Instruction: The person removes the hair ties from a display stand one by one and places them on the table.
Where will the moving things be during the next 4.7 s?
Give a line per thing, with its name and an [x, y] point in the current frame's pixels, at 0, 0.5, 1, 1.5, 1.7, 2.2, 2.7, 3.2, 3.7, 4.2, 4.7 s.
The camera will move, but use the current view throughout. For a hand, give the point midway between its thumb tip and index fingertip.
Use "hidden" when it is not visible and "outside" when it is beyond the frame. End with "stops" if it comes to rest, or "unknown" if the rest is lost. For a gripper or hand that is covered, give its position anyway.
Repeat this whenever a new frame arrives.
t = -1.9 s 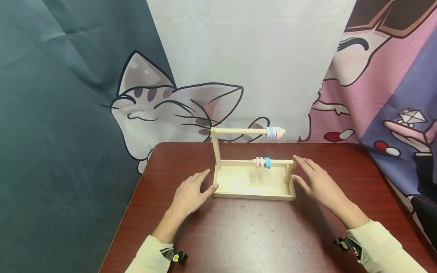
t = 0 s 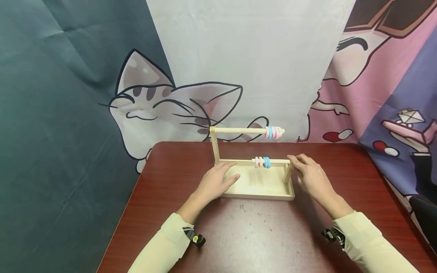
pink hair tie: [257, 162] [257, 162] [257, 162] [257, 162] [257, 162] [254, 162] [249, 163] [238, 169] [225, 185] [221, 201] [219, 210]
left hand: [238, 169] [245, 167] [252, 164] [258, 162] [259, 161] [256, 161] [250, 163] [241, 171] [229, 187] [223, 203] [221, 213]

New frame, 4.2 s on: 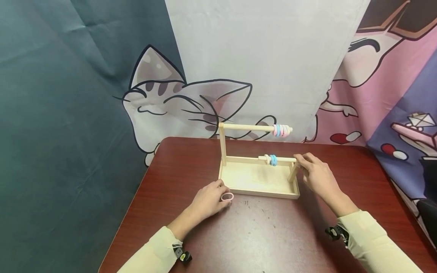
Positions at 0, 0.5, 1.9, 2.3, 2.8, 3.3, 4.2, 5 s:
pink hair tie: [227, 196] [225, 204] stops
left hand: [229, 199] [226, 208] [225, 211] [227, 209] [235, 192] [245, 174] [263, 160] [270, 159]

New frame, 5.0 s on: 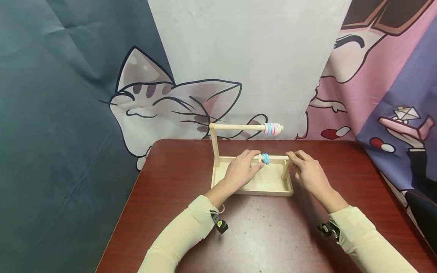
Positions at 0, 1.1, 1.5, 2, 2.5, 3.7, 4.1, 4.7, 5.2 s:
cream hair tie: [260, 159] [249, 158] [241, 162] [236, 176] [233, 190] [231, 207] stops
left hand: [262, 158] [250, 158] [244, 163] [240, 177] [235, 193] [233, 209] [233, 209] [235, 206] [239, 188]

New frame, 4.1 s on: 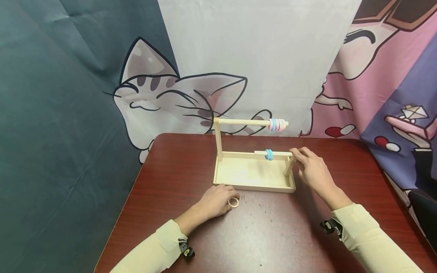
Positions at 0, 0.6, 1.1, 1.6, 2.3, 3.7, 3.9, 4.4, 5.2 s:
blue hair tie: [268, 155] [268, 155] [268, 155] [268, 155] [268, 155] [268, 155] [268, 154] [266, 153] [256, 153]
left hand: [235, 204] [238, 201] [242, 184] [244, 167] [252, 157] [269, 154] [269, 154] [266, 153] [257, 154]

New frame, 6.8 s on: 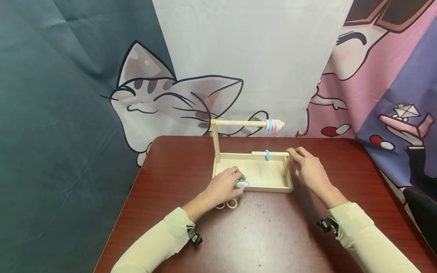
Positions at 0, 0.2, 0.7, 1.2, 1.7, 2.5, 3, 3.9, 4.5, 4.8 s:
blue hair tie: [242, 184] [243, 191] [245, 201] stops
left hand: [244, 186] [246, 193] [248, 201] [246, 202] [250, 201] [250, 179] [248, 167] [254, 156] [262, 155] [265, 155]

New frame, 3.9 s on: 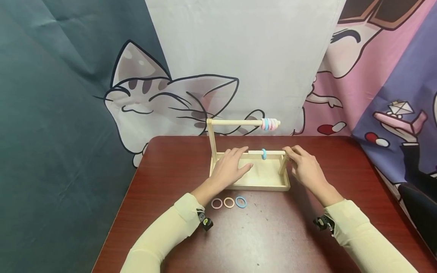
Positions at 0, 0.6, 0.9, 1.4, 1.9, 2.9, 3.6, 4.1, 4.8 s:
blue hair tie: [264, 154] [264, 154] [264, 154] [264, 154] [260, 153] [247, 152] [239, 165] [243, 176] [252, 192]
left hand: [250, 156] [258, 154] [262, 154] [266, 153] [262, 153] [249, 153] [241, 166] [245, 177] [254, 195]

